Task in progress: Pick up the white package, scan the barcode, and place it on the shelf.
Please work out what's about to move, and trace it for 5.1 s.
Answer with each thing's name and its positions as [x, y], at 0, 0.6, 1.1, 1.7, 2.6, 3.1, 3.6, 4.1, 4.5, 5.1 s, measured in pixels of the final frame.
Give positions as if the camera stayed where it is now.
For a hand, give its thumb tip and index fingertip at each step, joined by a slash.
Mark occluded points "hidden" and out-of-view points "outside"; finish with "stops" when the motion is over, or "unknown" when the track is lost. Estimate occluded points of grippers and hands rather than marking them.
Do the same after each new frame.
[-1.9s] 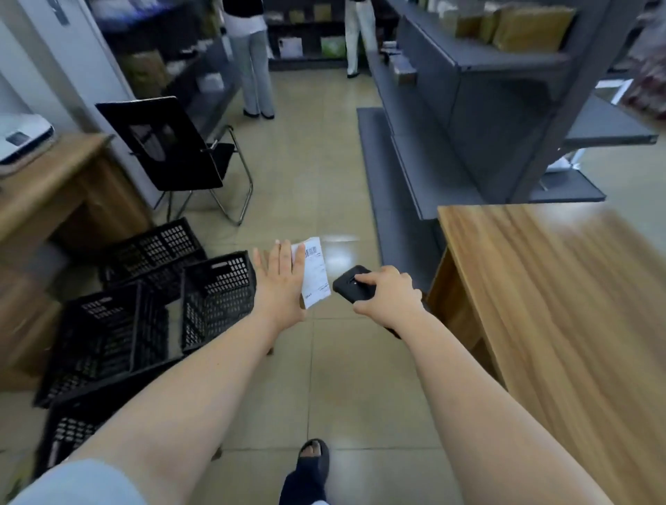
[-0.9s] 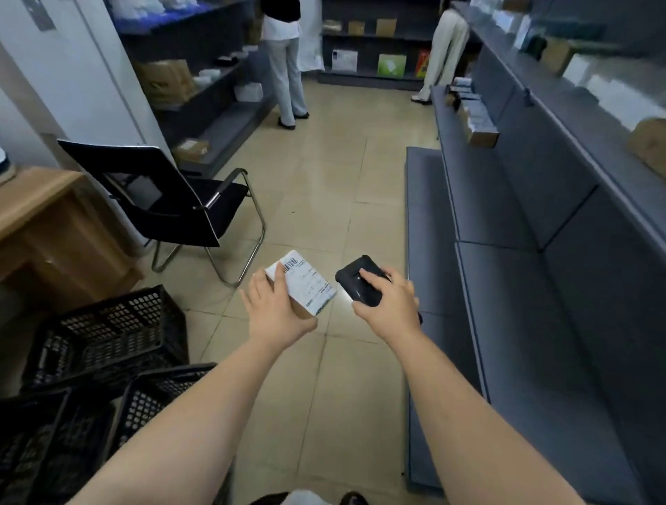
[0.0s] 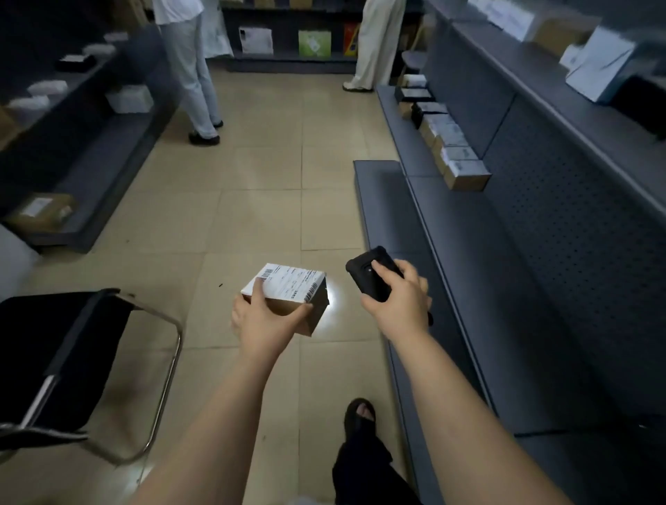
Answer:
black handheld barcode scanner: [376, 275] [406, 151] [441, 160] [462, 190] [463, 190] [461, 252] outside hidden hidden hidden
small cardboard package with white label: [289, 294] [372, 173] [420, 165] [442, 193] [477, 186] stops
left hand: [309, 302]/[262, 274] [378, 182]/[360, 156] [411, 164]/[421, 156] [417, 190]/[448, 179] [439, 186]/[461, 188] [451, 239]/[476, 248] [456, 499]/outside unknown
right hand: [364, 295]/[372, 262] [395, 158]/[407, 144] [425, 162]/[445, 157] [451, 187]/[471, 190] [452, 186]/[472, 191] [452, 241]/[471, 260] outside unknown

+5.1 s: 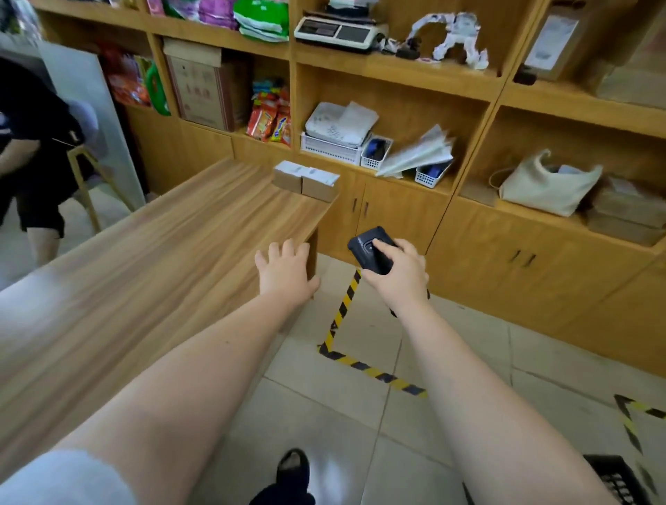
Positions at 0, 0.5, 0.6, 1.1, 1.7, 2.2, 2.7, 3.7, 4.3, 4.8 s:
black handheld barcode scanner: [374, 252] [338, 171] [334, 165] [315, 149] [269, 147] [216, 196] [177, 324] hidden hidden hidden
small cardboard package with white label: [290, 175] [290, 175] [290, 175] [295, 173] [250, 180] [200, 248] [160, 403] hidden hidden hidden
left hand: [319, 274]/[304, 244] [302, 191]/[296, 168] [301, 187]/[295, 164] [288, 177]/[291, 156] [248, 178]/[234, 162] [216, 249]/[170, 236] [189, 400]/[110, 417] unknown
right hand: [364, 268]/[375, 239] [334, 180]/[338, 165] [329, 173]/[332, 160] [315, 155]/[312, 146] [273, 153]/[264, 145] [229, 201]/[207, 197] [198, 322]/[167, 339] unknown

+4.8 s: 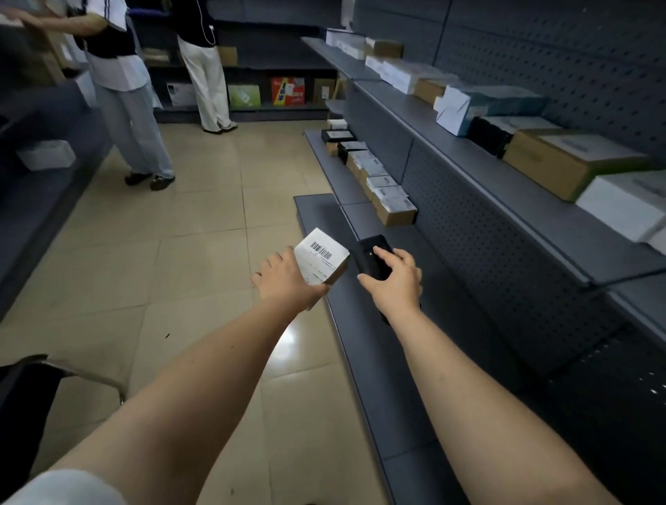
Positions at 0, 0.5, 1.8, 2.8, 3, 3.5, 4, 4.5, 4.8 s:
black handheld barcode scanner: [376, 259] [368, 205] [389, 229] [414, 262] [427, 308] outside hidden hidden hidden
small cardboard package with white label: [321, 258] [339, 208] [379, 224] [410, 222] stops
left hand: [327, 285]/[292, 258] [338, 219]/[318, 196] [351, 234]/[370, 215] [401, 251]/[421, 253] [420, 289]/[445, 294] outside unknown
right hand: [361, 273]/[375, 246] [357, 214]/[370, 199] [379, 226]/[397, 229] [403, 258]/[423, 264] [413, 298]/[437, 312] outside unknown

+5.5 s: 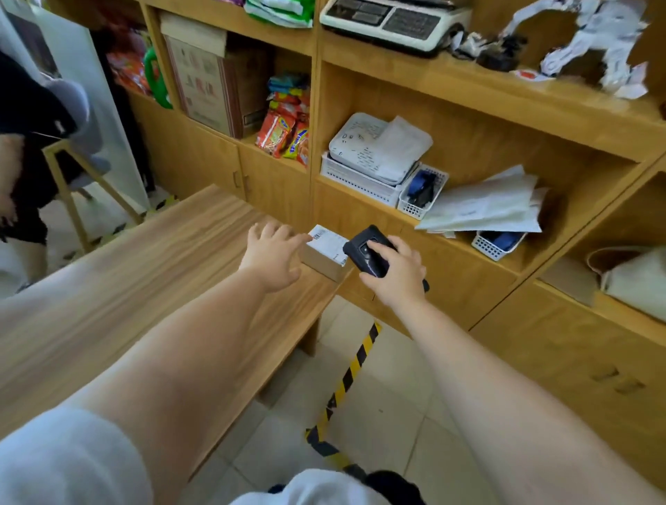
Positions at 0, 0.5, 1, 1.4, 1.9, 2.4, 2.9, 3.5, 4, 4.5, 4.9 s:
black handheld barcode scanner: [370, 253] [356, 205] [304, 216] [248, 318] outside hidden hidden hidden hidden hidden hidden
small cardboard package with white label: [328, 251] [328, 251] [266, 247] [156, 376] outside hidden hidden hidden hidden hidden hidden
left hand: [299, 268]/[307, 233] [307, 252]/[319, 212] [275, 261]/[240, 244] [187, 404]/[126, 384] outside unknown
right hand: [363, 272]/[369, 241] [354, 217]/[353, 199] [294, 210]/[284, 212] [222, 308]/[236, 331] outside unknown

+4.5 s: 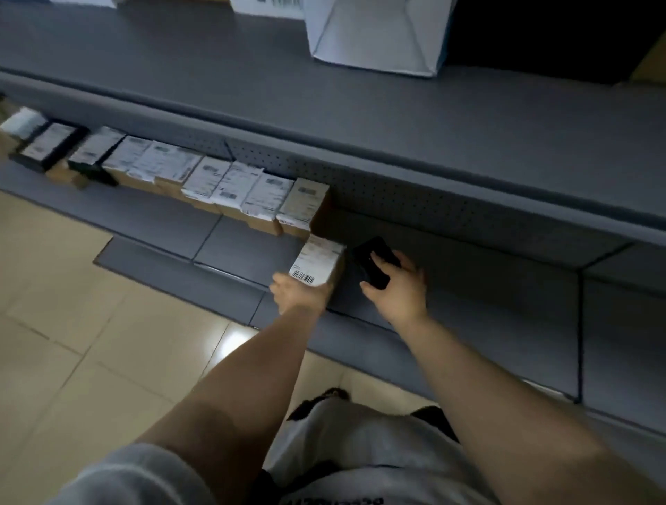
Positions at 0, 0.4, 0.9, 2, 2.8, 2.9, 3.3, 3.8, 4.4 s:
black handheld barcode scanner: [378, 263] [361, 273] [368, 242] hidden hidden hidden hidden outside outside
small cardboard package with white label: [317, 263] [321, 263] [331, 209] hidden hidden hidden hidden hidden hidden
left hand: [333, 279]/[289, 280] [332, 331]/[313, 285] [335, 269]/[335, 227] outside unknown
right hand: [363, 281]/[373, 250] [345, 290]/[361, 265] [352, 254]/[373, 230] unknown

